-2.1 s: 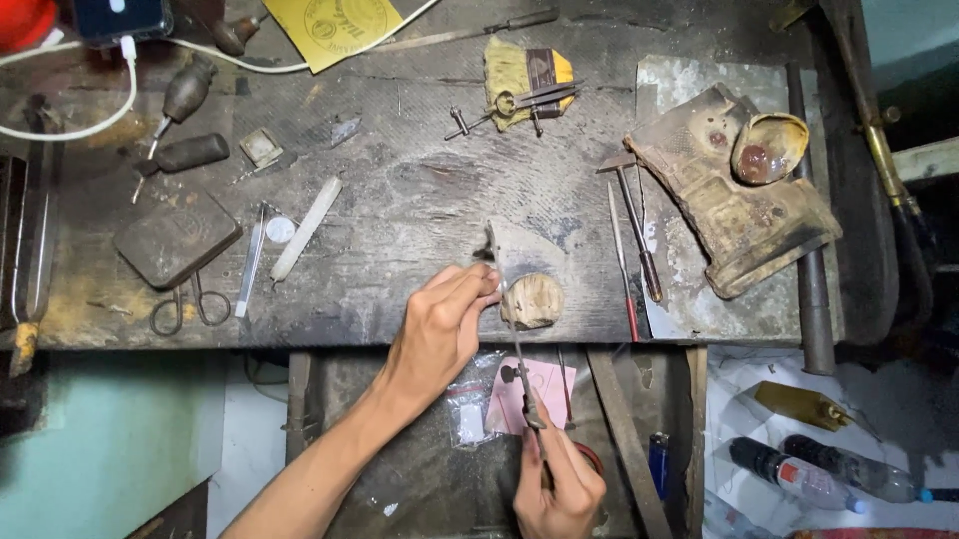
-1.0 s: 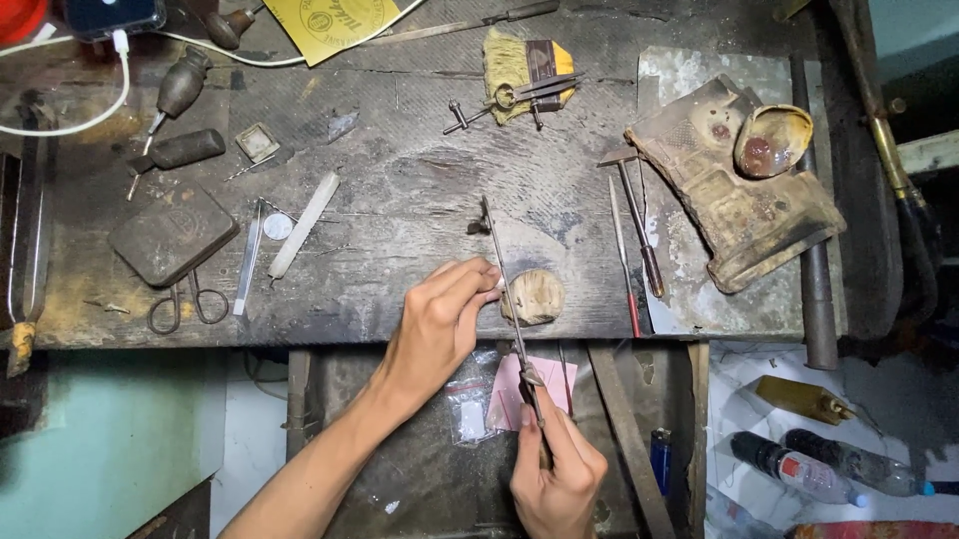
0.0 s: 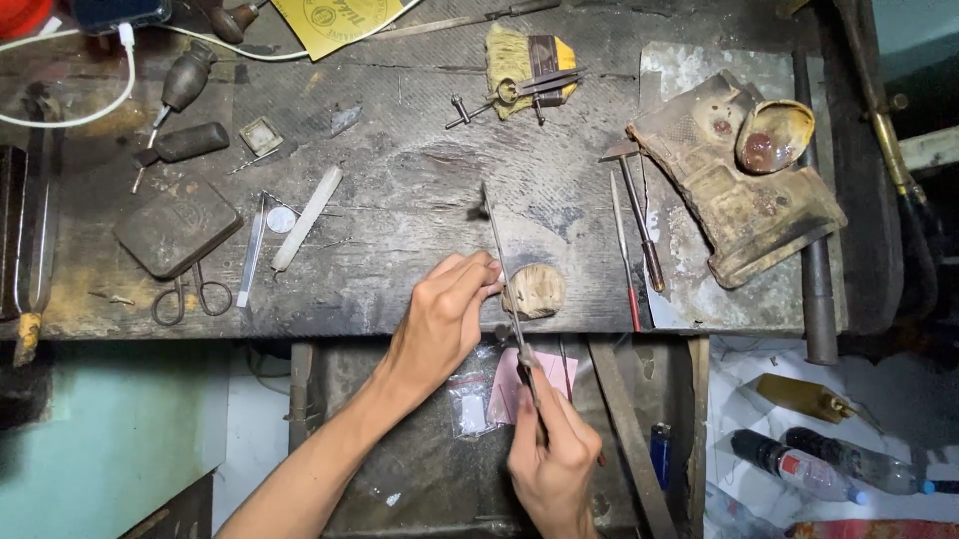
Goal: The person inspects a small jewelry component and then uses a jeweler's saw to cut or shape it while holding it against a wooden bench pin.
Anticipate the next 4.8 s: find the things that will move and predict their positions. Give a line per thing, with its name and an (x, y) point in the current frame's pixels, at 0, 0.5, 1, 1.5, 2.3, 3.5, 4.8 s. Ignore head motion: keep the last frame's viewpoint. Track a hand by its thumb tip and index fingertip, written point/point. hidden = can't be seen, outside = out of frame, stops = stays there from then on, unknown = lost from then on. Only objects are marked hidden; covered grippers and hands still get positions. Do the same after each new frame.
jeweler's saw: (511, 302) (516, 323) (521, 315) (514, 311) (515, 307) (519, 318) (514, 307)
right hand: (525, 396)/(535, 366) (523, 416)/(533, 387) (535, 412)/(546, 383) (527, 408)/(538, 378) (526, 406)/(534, 376) (532, 413)/(541, 382) (522, 400)/(530, 367)

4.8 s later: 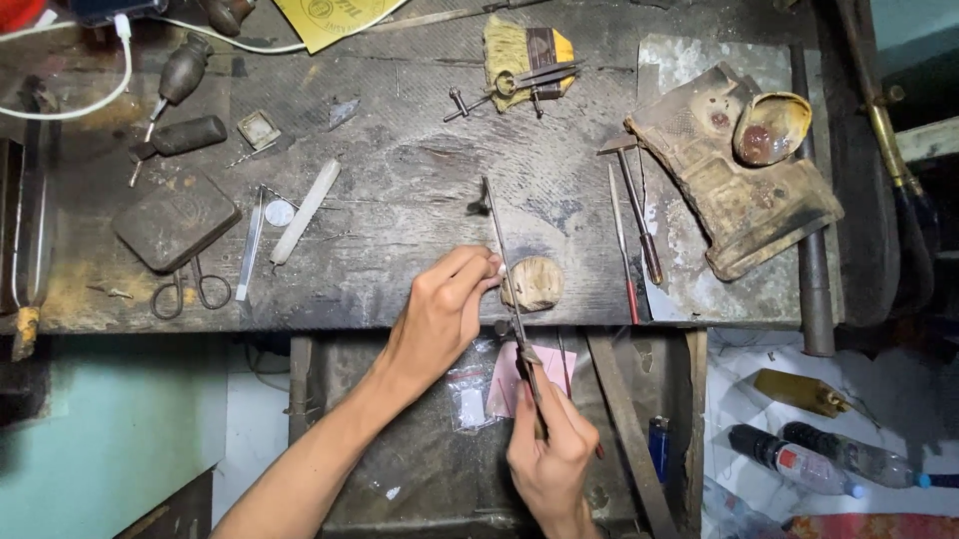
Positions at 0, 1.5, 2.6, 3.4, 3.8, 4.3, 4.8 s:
jeweler's saw: (514, 299) (513, 302) (526, 324) (514, 308) (519, 320) (517, 309) (523, 325)
right hand: (522, 392)/(530, 360) (523, 394)/(532, 368) (532, 415)/(536, 392) (529, 403)/(535, 373) (531, 415)/(540, 386) (529, 406)/(540, 375) (531, 417)/(538, 386)

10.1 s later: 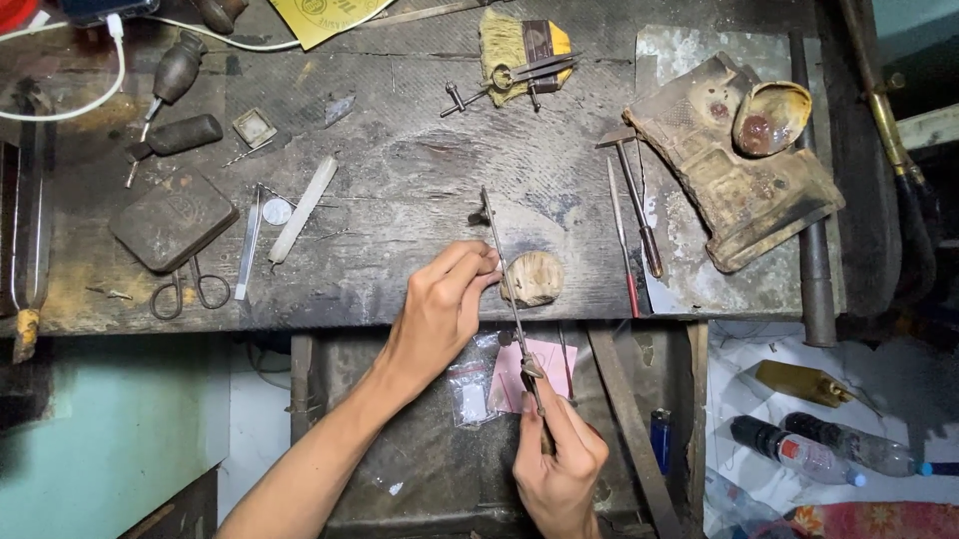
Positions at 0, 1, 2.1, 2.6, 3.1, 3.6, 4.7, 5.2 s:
jeweler's saw: (514, 307) (516, 312) (516, 305) (511, 296) (497, 311) (514, 308) (545, 316) (509, 290)
left hand: (484, 271)/(492, 273) (480, 271)/(494, 271) (488, 272)/(490, 273) (482, 273)/(493, 270) (468, 272)/(490, 274) (479, 271)/(490, 279) (496, 272)/(493, 253) (495, 279)/(495, 270)
right hand: (532, 402)/(539, 373) (525, 403)/(529, 375) (534, 392)/(541, 359) (527, 389)/(534, 357) (527, 400)/(531, 366) (523, 397)/(531, 365) (545, 413)/(538, 412) (527, 376)/(533, 346)

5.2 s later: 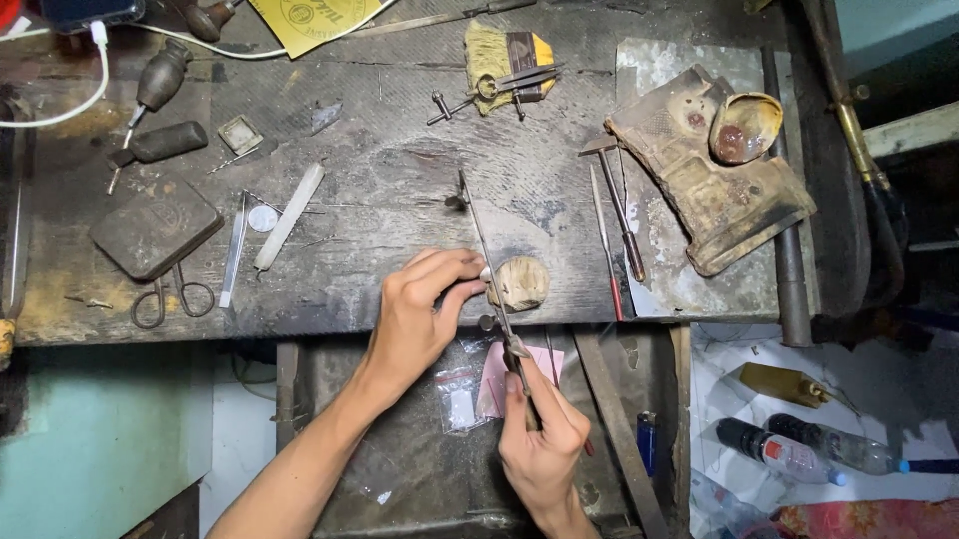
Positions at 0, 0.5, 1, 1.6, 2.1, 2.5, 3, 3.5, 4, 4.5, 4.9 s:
jeweler's saw: (498, 295) (493, 287) (498, 299) (493, 287) (506, 327) (493, 287) (503, 329) (499, 287) (491, 282) (509, 327) (493, 282)
right hand: (515, 380)/(521, 350) (512, 371)/(517, 343) (509, 383)/(504, 367) (510, 377)/(516, 347) (522, 420)/(532, 390) (513, 376)/(520, 341) (514, 415)/(526, 385) (520, 379)/(526, 348) (513, 374)/(520, 338) (522, 415)/(531, 386) (518, 380)/(522, 342)

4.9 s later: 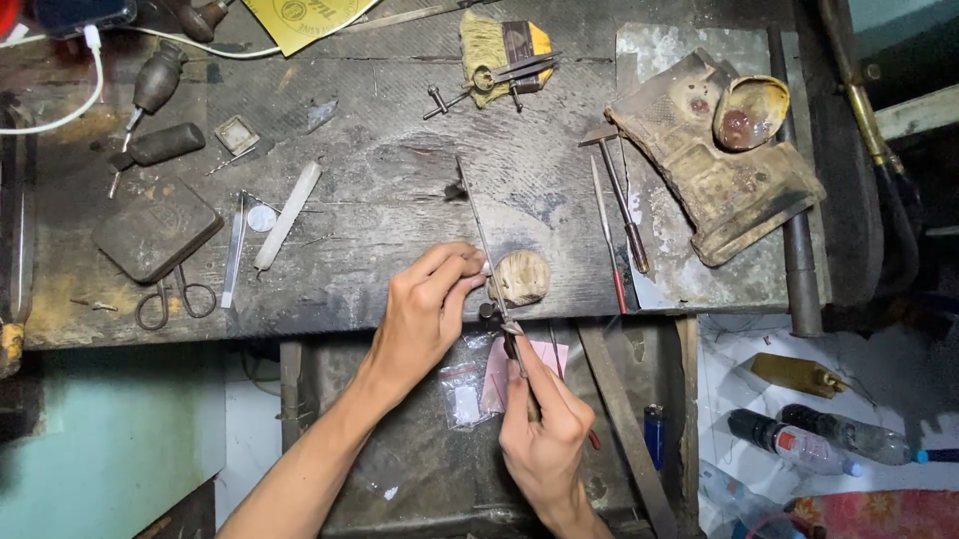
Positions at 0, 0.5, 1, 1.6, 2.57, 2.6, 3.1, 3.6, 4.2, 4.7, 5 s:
jeweler's saw: (493, 277) (492, 276) (502, 311) (508, 317) (506, 321) (507, 321) (501, 306) (503, 311) (495, 285) (500, 295) (510, 323)
right hand: (520, 375)/(523, 337) (516, 373)/(518, 334) (514, 404)/(525, 381) (515, 410)/(531, 384) (518, 402)/(521, 377) (520, 406)/(519, 384) (511, 390)/(522, 368) (519, 399)/(524, 370) (522, 375)/(520, 339) (508, 382)/(519, 356) (515, 413)/(510, 410)

